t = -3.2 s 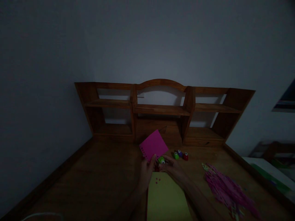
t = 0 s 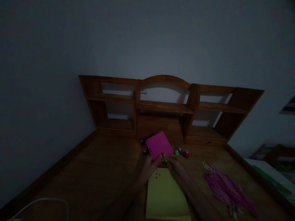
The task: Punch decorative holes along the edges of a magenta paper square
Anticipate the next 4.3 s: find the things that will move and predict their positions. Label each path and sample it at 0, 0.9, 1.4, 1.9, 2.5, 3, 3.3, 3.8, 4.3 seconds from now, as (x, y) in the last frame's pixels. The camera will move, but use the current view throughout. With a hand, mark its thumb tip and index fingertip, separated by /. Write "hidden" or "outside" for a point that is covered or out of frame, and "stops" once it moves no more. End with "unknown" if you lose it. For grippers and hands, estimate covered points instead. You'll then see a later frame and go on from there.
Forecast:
magenta paper square: (160, 146) (154, 140) (152, 140) (150, 140) (151, 141) (152, 140) (153, 140) (154, 141) (155, 142)
green craft punch: hidden (163, 159) (167, 153) (174, 150) (177, 152) (174, 149) (168, 152) (165, 155) (164, 155)
left hand: (162, 156)/(161, 162) (155, 149)/(156, 157) unknown

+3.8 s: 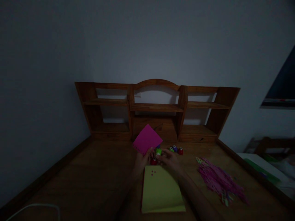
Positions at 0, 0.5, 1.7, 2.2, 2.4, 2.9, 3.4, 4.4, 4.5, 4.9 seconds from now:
magenta paper square: (147, 139) (149, 140) (152, 141) (154, 141) (154, 142) (155, 143) (156, 143) (155, 143) (153, 142) (150, 139)
green craft punch: (159, 152) (158, 152) (158, 154) (159, 155) (159, 155) (159, 156) (159, 157) (159, 156) (159, 158) (158, 159)
left hand: (153, 148)/(153, 153) (152, 149)/(151, 153) (153, 149)/(153, 151) (155, 152)/(155, 153) (155, 152)/(155, 155) (155, 154)/(155, 158) (156, 154)/(156, 158) (155, 153)/(154, 160) (153, 151)/(153, 158) (151, 149)/(151, 155)

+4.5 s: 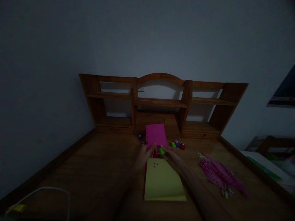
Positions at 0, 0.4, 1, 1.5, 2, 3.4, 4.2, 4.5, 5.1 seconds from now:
magenta paper square: (156, 136) (153, 133) (152, 133) (147, 131) stops
green craft punch: (162, 151) (161, 152) (165, 148) (170, 146) (173, 143) (166, 150) stops
left hand: (156, 144)/(155, 151) (154, 142)/(153, 148) (153, 141)/(153, 147) (149, 139)/(151, 146) stops
right hand: (163, 147)/(160, 148) (162, 147)/(159, 149) (165, 143)/(161, 146) (170, 141)/(168, 143) (169, 142)/(171, 138) (167, 153)/(165, 147) (166, 151)/(161, 146) (164, 154)/(160, 146) (167, 151)/(163, 144)

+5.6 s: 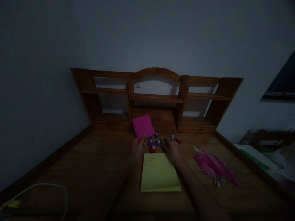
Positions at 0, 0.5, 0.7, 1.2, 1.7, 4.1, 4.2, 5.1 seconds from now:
right hand: (163, 145)/(163, 141) (164, 144)/(162, 140) (166, 142)/(163, 139) (174, 138)/(172, 135) (160, 135)/(159, 135) unknown

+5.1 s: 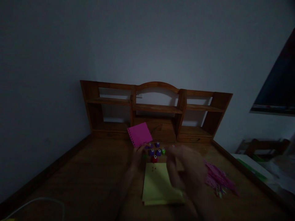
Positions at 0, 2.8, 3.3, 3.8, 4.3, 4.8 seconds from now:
purple craft punch: (152, 152) (161, 144) (161, 144) (158, 148) (155, 151) (155, 150)

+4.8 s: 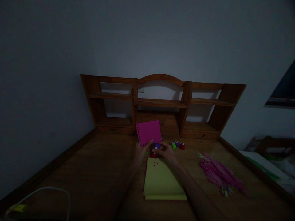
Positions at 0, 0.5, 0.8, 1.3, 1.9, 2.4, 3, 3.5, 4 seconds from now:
left hand: (152, 141)/(149, 147) (153, 141)/(149, 146) (153, 142)/(149, 146) (152, 142)/(149, 146) (154, 142)/(152, 145) stops
right hand: (154, 151)/(155, 146) (154, 151)/(155, 145) (154, 151)/(155, 145) (155, 150)/(156, 145) (158, 145)/(158, 144) stops

